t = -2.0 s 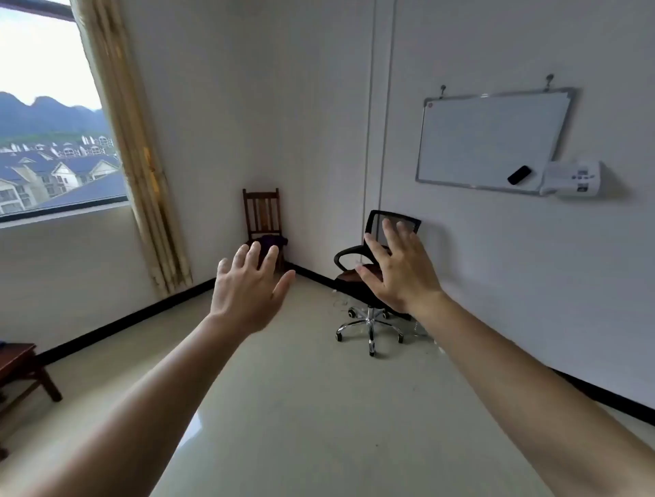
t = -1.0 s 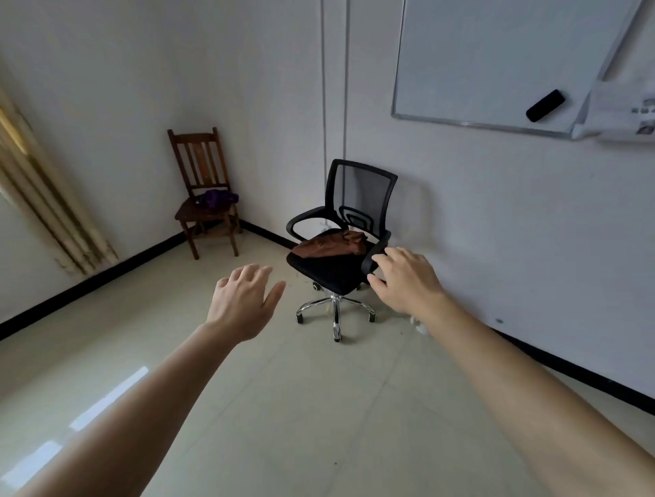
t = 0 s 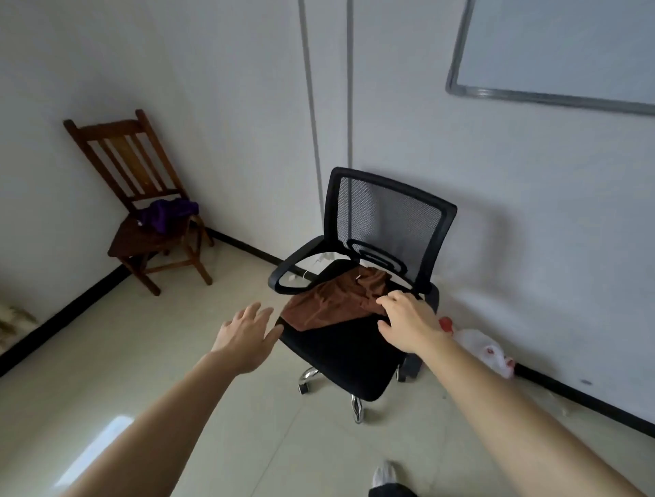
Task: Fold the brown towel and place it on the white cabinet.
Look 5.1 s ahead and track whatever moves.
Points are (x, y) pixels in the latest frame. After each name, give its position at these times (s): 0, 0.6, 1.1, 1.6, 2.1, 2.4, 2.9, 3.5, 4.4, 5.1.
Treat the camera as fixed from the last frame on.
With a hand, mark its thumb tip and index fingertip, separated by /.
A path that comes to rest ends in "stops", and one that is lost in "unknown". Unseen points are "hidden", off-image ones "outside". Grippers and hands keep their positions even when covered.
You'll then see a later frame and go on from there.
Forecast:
brown towel: (338, 299) (338, 299) (338, 299) (339, 307) (340, 301) (336, 279) (344, 265) (337, 247) (336, 231) (339, 214)
left hand: (282, 322)/(271, 303) (277, 295)/(275, 296) (285, 304)/(283, 305) (292, 323)/(288, 321) (297, 313)/(293, 310) (313, 250)/(308, 246) (309, 180)/(306, 178) (264, 189)/(269, 182) (274, 114)/(273, 114) (260, 152)/(258, 157)
right hand: (379, 318)/(379, 298) (317, 304)/(323, 296) (293, 331)/(302, 318) (320, 344)/(324, 342) (325, 348)/(331, 349) (356, 299)/(359, 298) (389, 268)/(391, 271) (400, 219)/(401, 210) (420, 140)/(409, 137) (401, 203)/(395, 212)

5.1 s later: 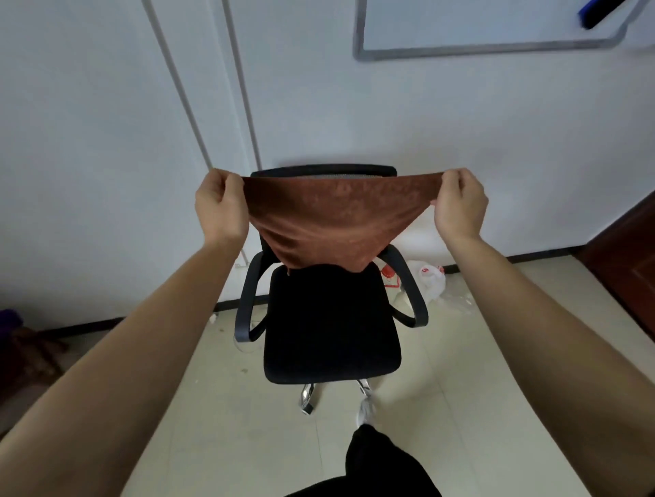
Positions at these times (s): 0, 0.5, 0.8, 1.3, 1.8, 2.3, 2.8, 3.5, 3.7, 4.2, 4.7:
brown towel: (336, 217) (325, 329) (326, 341) (327, 314) (327, 305) (326, 308) (326, 305) (327, 312) (325, 302) (326, 325) (328, 326)
left hand: (234, 184)/(241, 191) (260, 371)/(263, 384) (261, 396)/(263, 407) (269, 356)/(267, 369) (280, 277)/(278, 281) (280, 269)/(283, 272) (286, 337)/(270, 337) (283, 354)/(279, 360) (277, 325)/(270, 323) (270, 347)/(271, 343) (275, 358)/(279, 355)
right hand: (454, 175)/(436, 188) (413, 354)/(410, 370) (408, 381)/(409, 401) (383, 331)/(387, 348) (366, 268)/(365, 276) (361, 261)/(361, 263) (367, 314)/(377, 322) (378, 342)/(381, 345) (378, 312)/(384, 309) (388, 335)/(390, 331) (380, 341)/(381, 340)

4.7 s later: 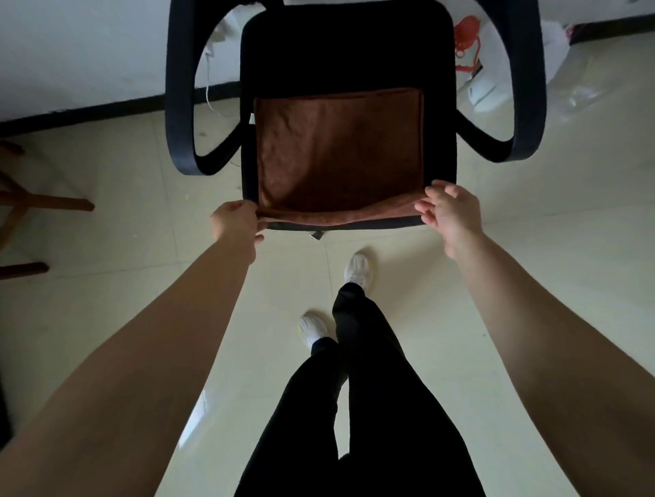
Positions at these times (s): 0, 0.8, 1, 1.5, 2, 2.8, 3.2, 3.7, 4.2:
brown towel: (340, 156) (337, 143) (338, 140) (337, 130) (337, 134) (355, 125) (306, 122) (301, 128) (306, 137)
left hand: (250, 208)/(255, 205) (250, 131)/(251, 141) (242, 119)/(240, 121) (249, 88)/(238, 83) (312, 164)/(298, 117) (361, 158)/(349, 102) (239, 130)/(249, 136) (252, 122)/(249, 125) (301, 179)/(277, 114)
right hand: (430, 187)/(431, 183) (402, 124)/(410, 117) (412, 104)/(426, 113) (408, 81)/(428, 94) (405, 116)/(425, 142) (410, 93)/(427, 106) (320, 87)/(336, 79) (328, 123)/(324, 118) (328, 175)/(332, 101)

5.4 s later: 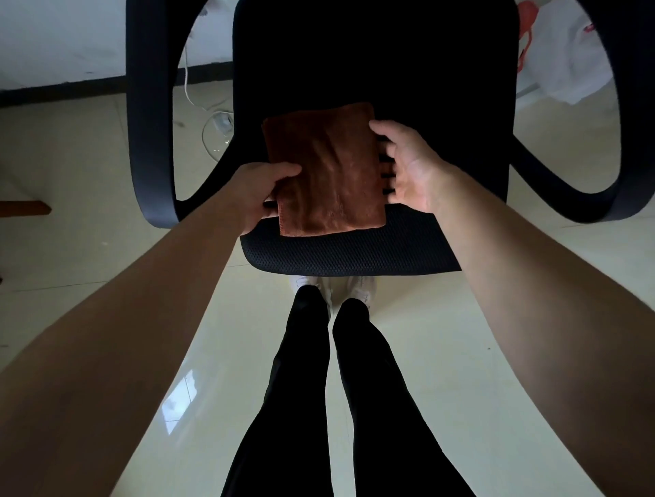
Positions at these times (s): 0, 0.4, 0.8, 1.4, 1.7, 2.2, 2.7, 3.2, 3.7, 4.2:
brown towel: (327, 170) (331, 170) (384, 157) hidden hidden hidden outside outside outside outside
left hand: (301, 172)/(298, 168) (297, 167)/(302, 163) (306, 89)/(318, 105) unknown
right hand: (366, 127)/(357, 151) (380, 158)/(368, 155) (476, 152)/(445, 115) unknown

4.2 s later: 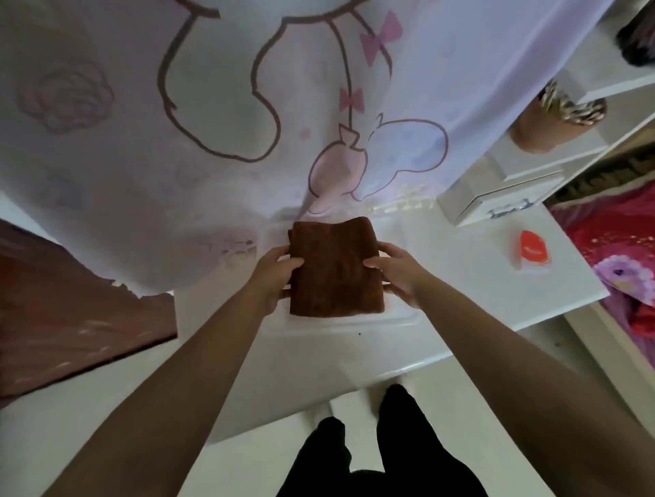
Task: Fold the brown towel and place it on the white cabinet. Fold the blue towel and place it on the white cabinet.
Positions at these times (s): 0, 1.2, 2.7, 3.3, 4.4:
brown towel: (336, 267) (331, 283) (345, 283) (345, 283) hidden
left hand: (301, 260)/(299, 247) (310, 289)/(300, 259) (326, 267)/(317, 225) outside unknown
right hand: (367, 264)/(365, 246) (360, 284)/(361, 255) (379, 260)/(389, 215) outside unknown

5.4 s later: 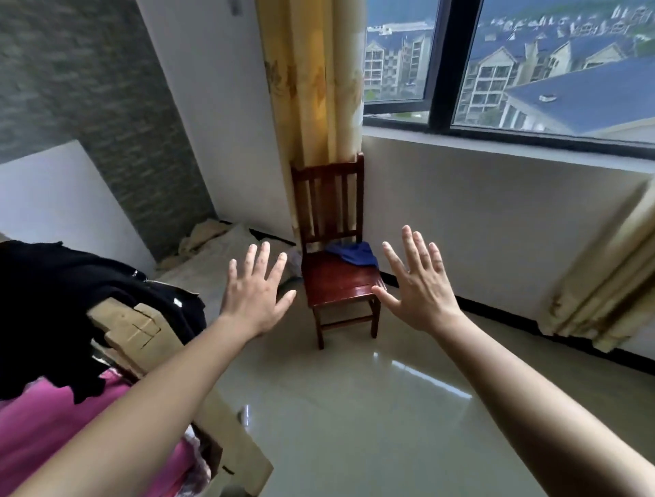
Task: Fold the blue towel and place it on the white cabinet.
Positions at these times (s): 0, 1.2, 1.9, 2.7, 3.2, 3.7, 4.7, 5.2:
blue towel: (353, 253) (353, 253) (353, 253) (338, 268) (331, 263) (333, 229) (328, 196) (329, 204)
left hand: (294, 287)/(280, 249) (327, 205)/(323, 193) (326, 265)/(320, 266) (318, 281)/(316, 278) (317, 269)/(314, 273) (295, 219)/(297, 222) (288, 179)/(284, 174) (295, 189)/(295, 185)
right hand: (375, 290)/(391, 245) (359, 198)/(363, 188) (354, 262)/(352, 256) (349, 264)/(356, 259) (353, 270)/(351, 267) (358, 211)/(358, 213) (364, 172)/(364, 172) (365, 182)/(363, 176)

